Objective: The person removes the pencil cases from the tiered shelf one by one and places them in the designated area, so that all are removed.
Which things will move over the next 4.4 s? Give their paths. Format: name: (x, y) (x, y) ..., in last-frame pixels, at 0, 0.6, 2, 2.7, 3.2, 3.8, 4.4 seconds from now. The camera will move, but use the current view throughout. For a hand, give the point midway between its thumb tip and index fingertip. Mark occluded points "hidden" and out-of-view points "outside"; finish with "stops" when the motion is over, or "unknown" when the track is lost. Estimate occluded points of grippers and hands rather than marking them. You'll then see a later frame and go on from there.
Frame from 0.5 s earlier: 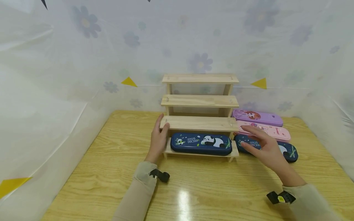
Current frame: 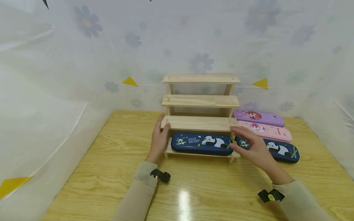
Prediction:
dark blue panda pencil case: (202, 144) (202, 144) (202, 143) (202, 145) (211, 146) (223, 147) (235, 149)
right hand: (233, 138) (224, 140) (211, 146) (212, 148) (221, 148) (233, 150) (246, 152)

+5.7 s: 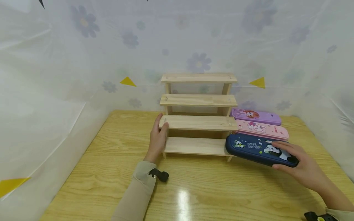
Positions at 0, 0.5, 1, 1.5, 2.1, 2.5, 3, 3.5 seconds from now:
dark blue panda pencil case: (261, 151) (269, 155) (277, 160) (274, 162) (272, 163) stops
right hand: (273, 155) (282, 158) (290, 161) (286, 164) (283, 166) (282, 167) (283, 168) (283, 162)

